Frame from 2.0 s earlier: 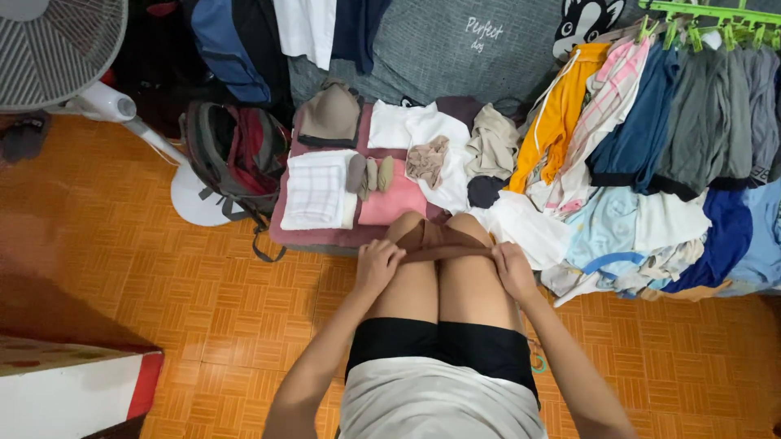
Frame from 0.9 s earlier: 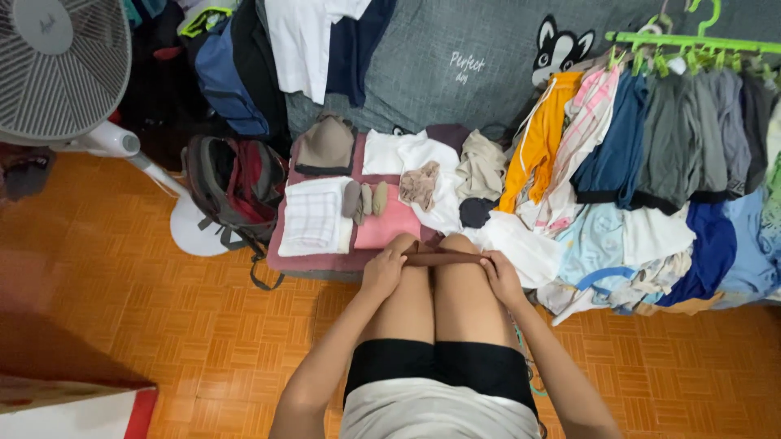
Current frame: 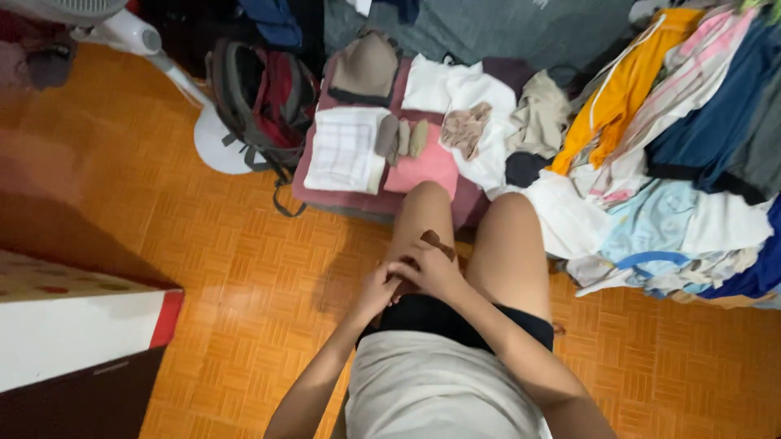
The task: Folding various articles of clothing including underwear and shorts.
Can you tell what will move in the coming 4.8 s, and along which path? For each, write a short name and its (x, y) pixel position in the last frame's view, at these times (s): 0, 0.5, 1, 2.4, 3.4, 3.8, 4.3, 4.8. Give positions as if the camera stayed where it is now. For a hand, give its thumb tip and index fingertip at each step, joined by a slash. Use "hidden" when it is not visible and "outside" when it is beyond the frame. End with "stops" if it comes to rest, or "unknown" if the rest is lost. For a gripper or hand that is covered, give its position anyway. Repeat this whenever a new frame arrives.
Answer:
brown underwear: (425, 256) (419, 255) (418, 245) (423, 233) (430, 222) (418, 220) (427, 199) (423, 216)
left hand: (401, 275)/(401, 270) (404, 314)/(411, 275) (417, 250)/(420, 229) (407, 236)/(411, 215) (423, 248)/(420, 226) (417, 220)/(410, 211) (415, 212)/(410, 203) (411, 227)/(403, 218)
right hand: (400, 267)/(401, 255) (412, 267)/(401, 256) (416, 264)/(432, 230) (422, 240)/(422, 213) (431, 211)/(435, 195) (432, 233)/(420, 209) (426, 196)/(438, 188) (438, 216)/(433, 200)

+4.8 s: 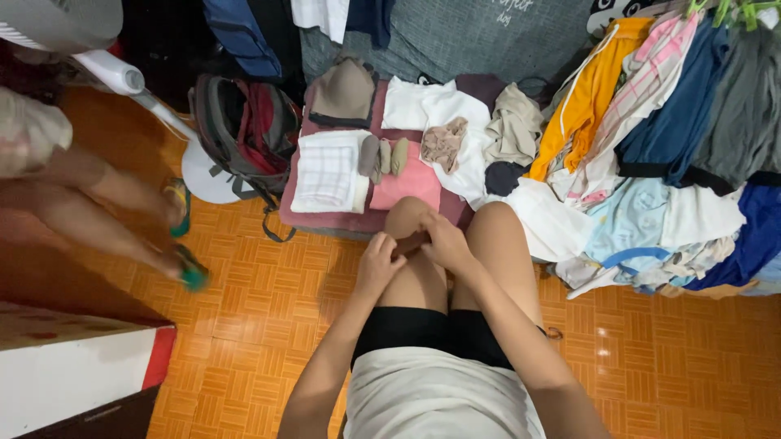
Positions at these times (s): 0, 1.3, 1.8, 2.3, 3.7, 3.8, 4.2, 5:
brown underwear: (412, 243) (414, 247) (419, 241) (415, 237) (380, 149) (378, 153) (388, 149) (388, 149)
cream underwear: (514, 124) (514, 124) (514, 124) (514, 124) (498, 115) (498, 121) (493, 127) (501, 149)
left hand: (401, 254)/(392, 246) (402, 257)/(392, 252) (404, 244)/(395, 244) (402, 248)/(391, 246) (380, 169)/(373, 147) (383, 170)/(366, 147) (473, 162)/(462, 124) (434, 153)/(428, 103)
right hand: (427, 241)/(421, 227) (427, 253)/(427, 240) (431, 233)/(435, 225) (432, 231)/(434, 225) (482, 163)/(484, 158) (485, 167)/(489, 165) (500, 131)/(508, 94) (586, 156)/(587, 142)

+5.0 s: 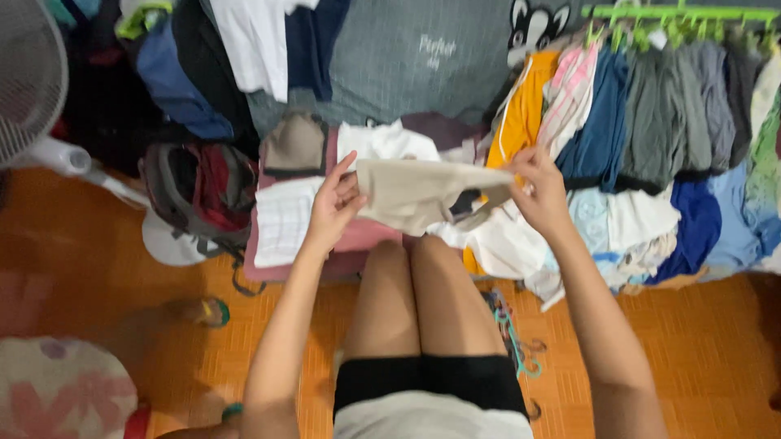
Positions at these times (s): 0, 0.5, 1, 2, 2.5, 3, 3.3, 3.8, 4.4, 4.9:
cream underwear: (425, 193) (421, 311) (438, 290) (451, 259) (441, 260) (429, 254) (397, 243) (396, 204) (408, 300) (408, 301)
left hand: (366, 200)/(353, 154) (374, 367)/(371, 352) (444, 354)/(441, 330) (328, 243)/(325, 233) (452, 235)/(460, 199) (318, 187)/(316, 189) (305, 209)/(277, 205) (296, 177)/(287, 142) (332, 355)/(343, 354) (329, 343)/(341, 336)
right hand: (509, 186)/(507, 173) (450, 349)/(441, 325) (480, 357)/(462, 335) (615, 167)/(611, 192) (471, 229)/(468, 226) (558, 234)/(558, 224) (545, 188)/(568, 183) (495, 153)/(486, 144) (490, 380)/(504, 359) (493, 362)/(486, 350)

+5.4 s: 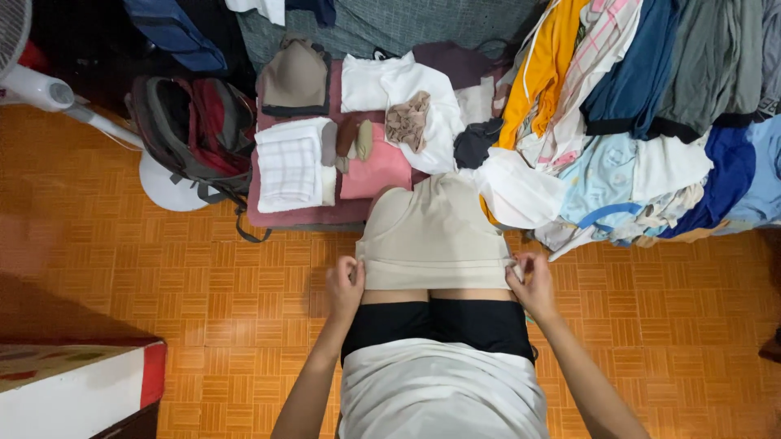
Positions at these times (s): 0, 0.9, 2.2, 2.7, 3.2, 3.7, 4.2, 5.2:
cream underwear: (434, 238) (433, 223) (431, 210) (434, 199) (440, 199) (525, 296) (490, 287) (489, 273)
left hand: (361, 262)/(356, 266) (366, 261)/(376, 259) (386, 232)/(389, 228) (397, 211)/(398, 206) (405, 211)/(405, 204) (463, 289)/(467, 294) (477, 301)/(469, 284) (483, 263)/(483, 239)
right hand: (509, 267)/(521, 259) (508, 266)/(504, 256) (489, 229)/(485, 227) (483, 200)/(484, 192) (484, 203)/(485, 198) (579, 257)/(569, 246) (483, 267)/(475, 258) (496, 269)/(515, 246)

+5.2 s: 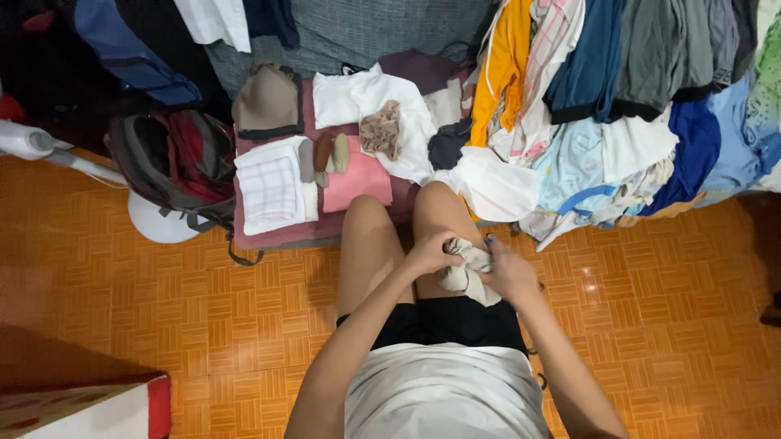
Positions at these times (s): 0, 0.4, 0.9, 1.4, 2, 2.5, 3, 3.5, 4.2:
cream underwear: (470, 271) (464, 272) (454, 274) (459, 255) (453, 236) (447, 227) (468, 216) (453, 217) (435, 205)
left hand: (463, 261)/(461, 239) (461, 263)/(447, 245) (451, 277)/(449, 246) (458, 253)/(457, 234) (439, 227)/(437, 220) (442, 227)/(431, 214) (463, 238)/(458, 222) (456, 229)/(446, 211) (439, 207)/(429, 200)
right hand: (476, 266)/(492, 242) (470, 288)/(471, 277) (466, 272)/(454, 254) (461, 249)/(457, 233) (460, 244)/(452, 224) (460, 216)/(454, 205) (478, 214)/(482, 210) (459, 224)/(454, 211) (437, 208)/(430, 195)

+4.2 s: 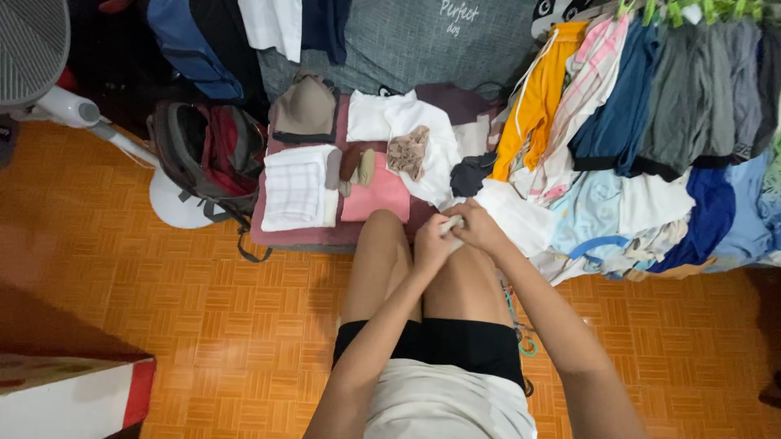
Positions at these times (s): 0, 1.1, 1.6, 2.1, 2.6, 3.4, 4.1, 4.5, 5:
cream underwear: (451, 227) (454, 223) (467, 251) (473, 239) (465, 237) (431, 216) (415, 201) (356, 184) (364, 194)
left hand: (455, 230)/(446, 222) (454, 236)/(455, 228) (456, 248)/(456, 242) (466, 261)/(464, 257) (446, 230)/(443, 228) (435, 227)/(421, 208) (389, 198)/(394, 199) (351, 193)/(347, 180) (354, 185)/(352, 176)
right hand: (454, 230)/(449, 217) (455, 213)/(466, 214) (478, 258)/(471, 242) (478, 229)/(487, 238) (467, 250)/(479, 236) (451, 210)/(456, 203) (423, 196)/(422, 192) (403, 179)/(406, 165) (442, 153)/(441, 154)

